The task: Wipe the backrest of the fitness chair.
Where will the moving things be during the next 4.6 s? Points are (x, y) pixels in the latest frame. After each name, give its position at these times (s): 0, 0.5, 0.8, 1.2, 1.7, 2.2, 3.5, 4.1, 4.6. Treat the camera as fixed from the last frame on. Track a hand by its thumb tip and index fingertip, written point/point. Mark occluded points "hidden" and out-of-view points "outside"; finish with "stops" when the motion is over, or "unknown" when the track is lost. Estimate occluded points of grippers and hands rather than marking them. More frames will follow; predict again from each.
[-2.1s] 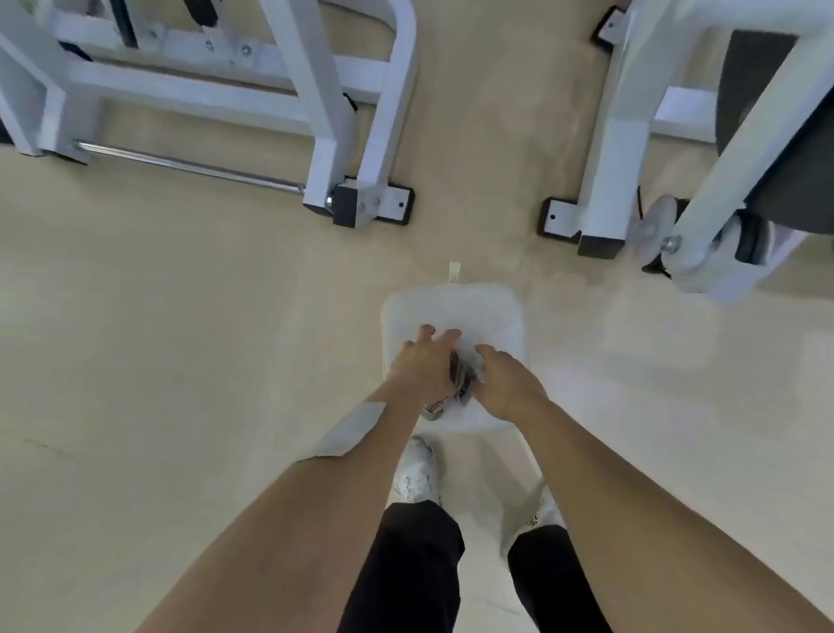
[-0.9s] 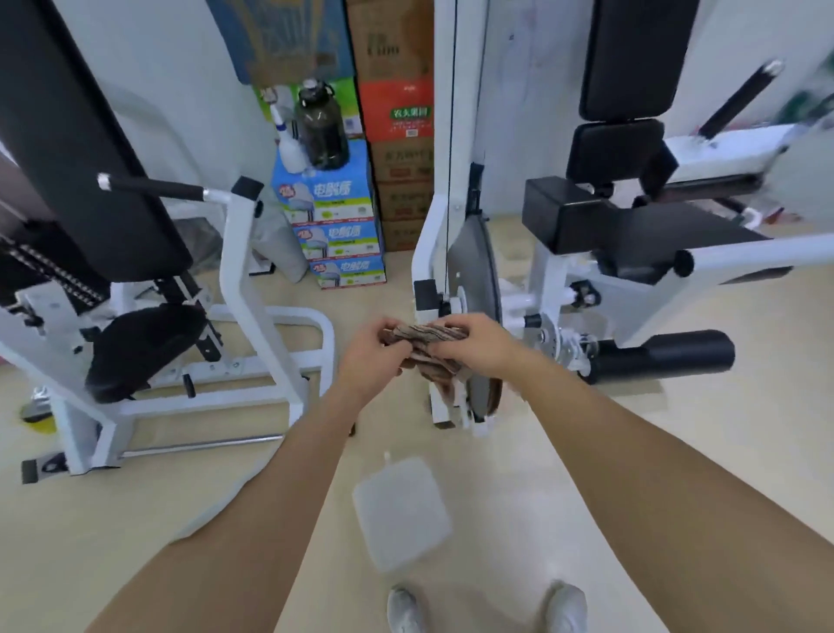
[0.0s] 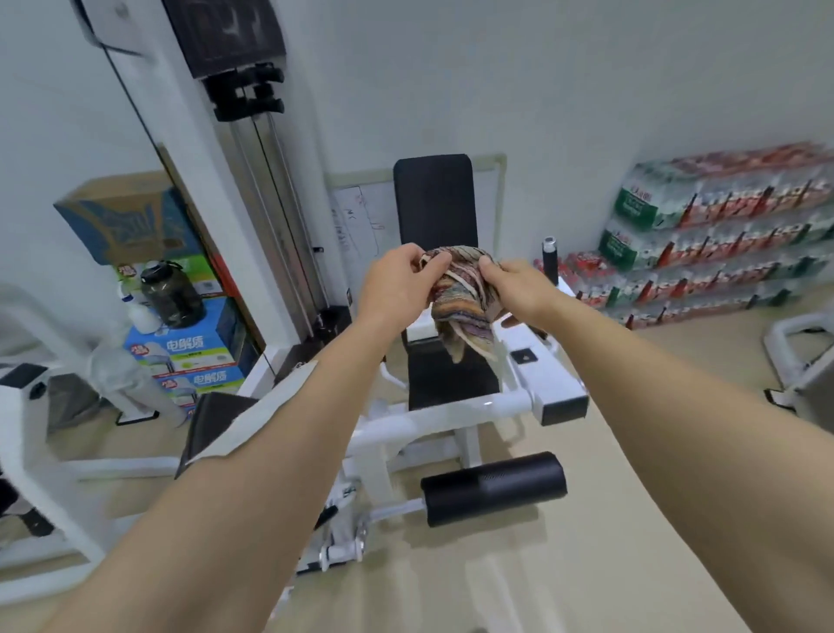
striped multicolored cloth: (463, 298) (561, 200) (608, 193) (650, 187) (563, 182) (485, 192) (412, 161) (413, 154) (435, 153)
left hand: (448, 250)/(431, 277) (566, 136)/(543, 173) (635, 136)/(619, 157) (623, 169)/(625, 166) (528, 171)/(524, 171) (470, 189)/(482, 189) (424, 161)/(413, 160) (415, 151)/(413, 161) (446, 152)/(440, 160)
right hand: (481, 254)/(474, 290) (583, 172)/(571, 178) (616, 168)/(605, 163) (648, 166)/(653, 175) (553, 159)/(554, 169) (473, 174)/(474, 187) (462, 157)/(452, 160) stops

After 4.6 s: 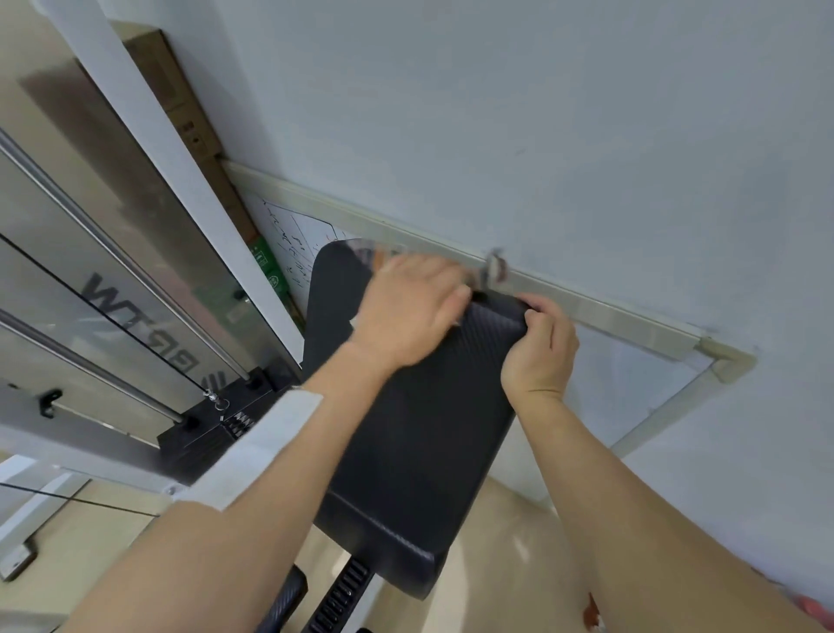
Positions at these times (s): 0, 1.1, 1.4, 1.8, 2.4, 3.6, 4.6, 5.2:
striped multicolored cloth: (437, 268) (395, 257) (340, 248) (303, 323) (343, 345) (365, 382) (389, 489) (389, 496)
left hand: (461, 287)/(457, 287) (399, 249)/(394, 273) (329, 226)/(338, 256) (315, 320)/(334, 339) (358, 348)/(346, 324) (374, 397)/(358, 364) (416, 494)/(392, 464) (431, 506)/(402, 485)
right hand: (535, 316)/(510, 299) (503, 303)/(489, 276) (479, 301)/(464, 281) (468, 300)/(474, 291) (472, 297)/(475, 288) (468, 319)/(475, 286) (449, 379)/(439, 329) (426, 531)/(424, 505)

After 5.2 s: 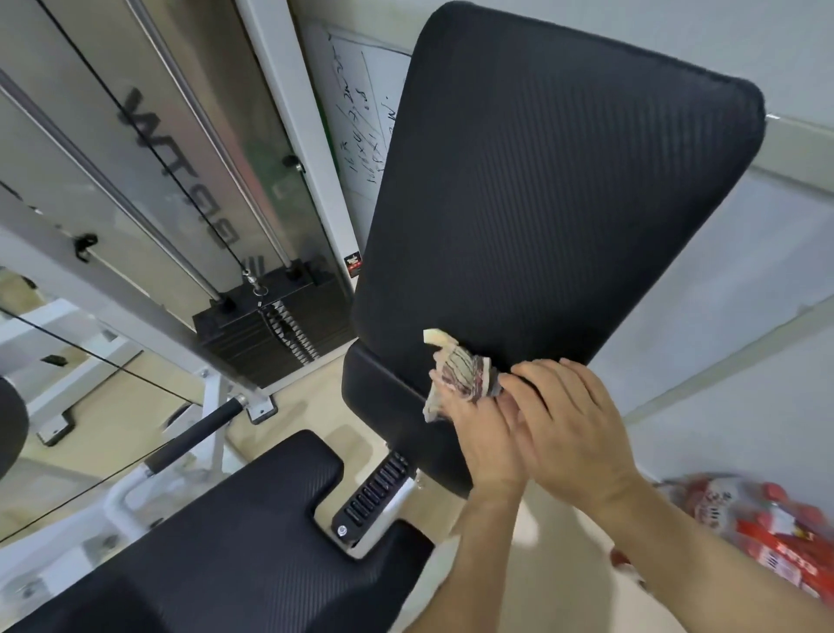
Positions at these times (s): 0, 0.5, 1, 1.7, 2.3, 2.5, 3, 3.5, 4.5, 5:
striped multicolored cloth: (459, 373) (363, 249) (356, 287) outside (359, 294) (365, 268) outside (697, 47) (672, 179) (556, 325)
left hand: (514, 385)/(472, 367) (375, 254)/(387, 275) (342, 271)/(364, 282) outside/(441, 26) (343, 273)/(368, 291) (347, 243)/(371, 262) outside/(478, 7) (751, 44)/(706, 107) (755, 28)/(694, 82) (738, 41)/(680, 102)
right hand: (522, 397)/(516, 373) (518, 242)/(510, 210) (464, 140)/(456, 67) (471, 159)/(466, 96) (465, 142)/(458, 79) (469, 153)/(459, 82) (523, 115)/(531, 44) outside (699, 181)/(719, 190) (593, 331)/(608, 325)

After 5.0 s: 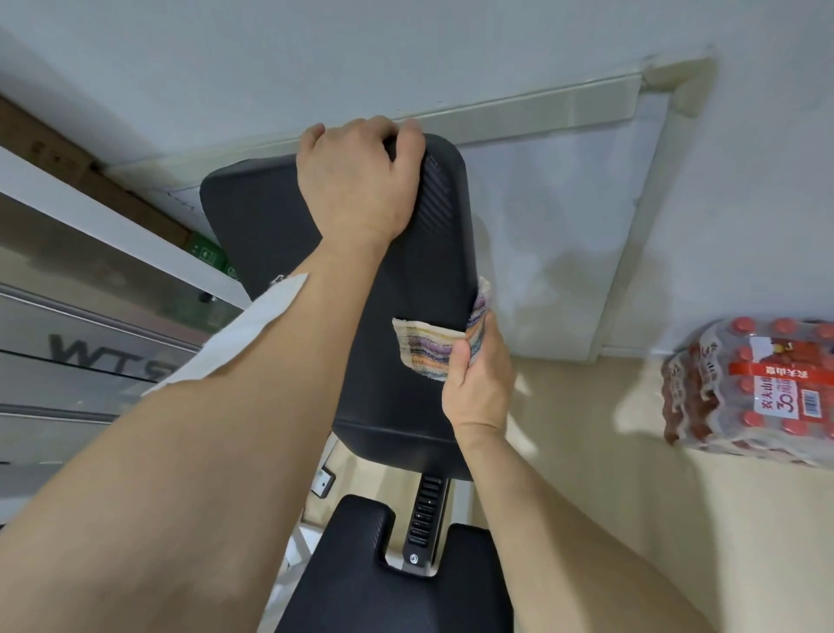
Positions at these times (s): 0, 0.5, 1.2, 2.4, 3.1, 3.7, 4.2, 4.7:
striped multicolored cloth: (440, 343) (442, 270) (484, 401) (497, 442) (322, 446) (347, 432) (380, 442) (444, 451)
left hand: (392, 119)/(392, 169) (387, 119)/(390, 167) (382, 125)/(377, 172) (427, 384)/(416, 364) (320, 463)/(319, 461) (356, 434)/(358, 435) (400, 446)/(403, 455) (466, 456)/(472, 469)
right hand: (464, 337)/(484, 315) (476, 235)/(454, 247) (472, 401)/(478, 385) (502, 424)/(500, 434) (447, 478)/(430, 473) (457, 464)/(443, 469) (468, 459)/(453, 468) (522, 469)/(510, 477)

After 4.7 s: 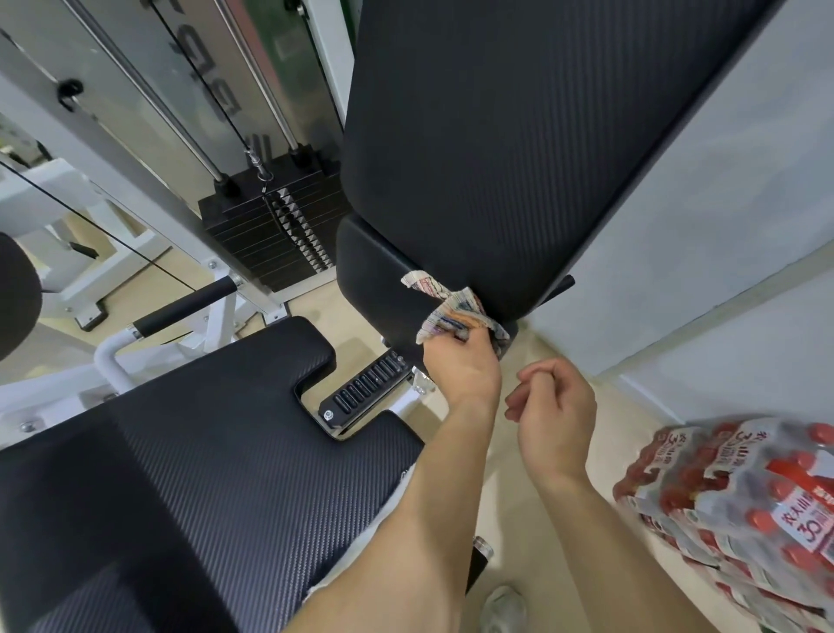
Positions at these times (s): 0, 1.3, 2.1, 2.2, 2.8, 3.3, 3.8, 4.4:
striped multicolored cloth: (456, 313) (418, 321) (451, 367) (465, 384) (488, 332) (462, 388) (445, 399) (423, 384)
left hand: (472, 337)/(476, 350) (442, 339)/(440, 338) (465, 377)/(461, 369) (476, 391)/(477, 384) (436, 322)/(447, 321) (391, 380)/(397, 378) (430, 396)/(437, 401) (425, 381)/(426, 388)
right hand: (539, 383)/(519, 381) (481, 388)/(465, 393) (493, 398)/(480, 393) (494, 395)/(474, 390) (483, 334)/(515, 326) (454, 387)/(487, 386) (466, 396)/(444, 381) (424, 395)/(425, 384)

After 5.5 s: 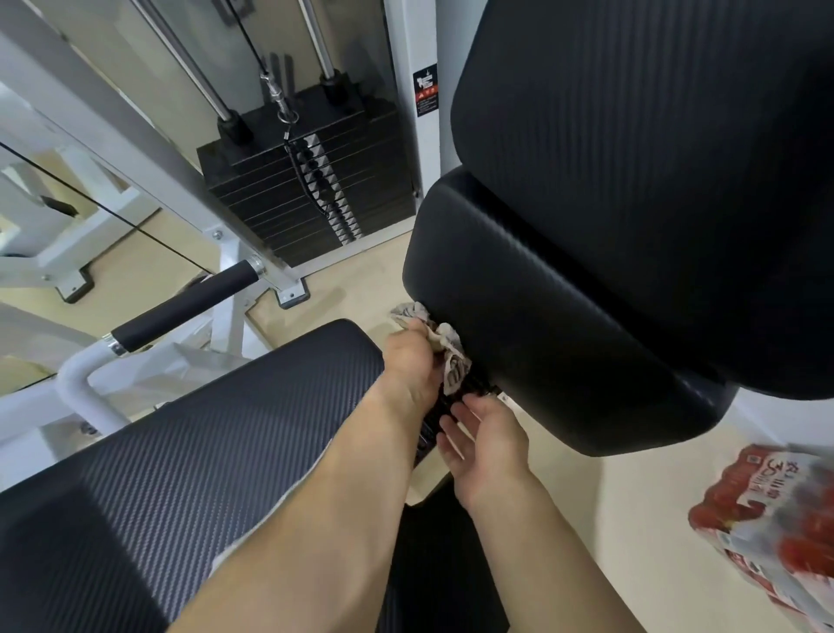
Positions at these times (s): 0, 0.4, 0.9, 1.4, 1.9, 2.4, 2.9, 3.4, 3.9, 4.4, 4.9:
striped multicolored cloth: (434, 339) (405, 208) (453, 278) (468, 313) (569, 420) (510, 242) (504, 305) (441, 333) (432, 174) (405, 214) (606, 373)
left hand: (419, 323)/(438, 325) (393, 230)/(410, 242) (448, 277)/(455, 285) (460, 315)/(475, 324) (558, 429)/(564, 442) (504, 247)/(501, 249) (498, 306)/(486, 300) (434, 330)/(428, 320) (413, 189)/(423, 190) (402, 224)/(418, 226) (590, 378)/(599, 391)
right hand: (465, 402)/(458, 400) (473, 414)/(459, 410) (532, 403)/(508, 393) (576, 493)/(553, 485) (638, 487)/(618, 490) (646, 453)/(629, 450) (584, 467)/(563, 473) (510, 426)/(493, 429) (504, 394)/(487, 391) (500, 419)/(486, 422) (595, 468)/(568, 472)

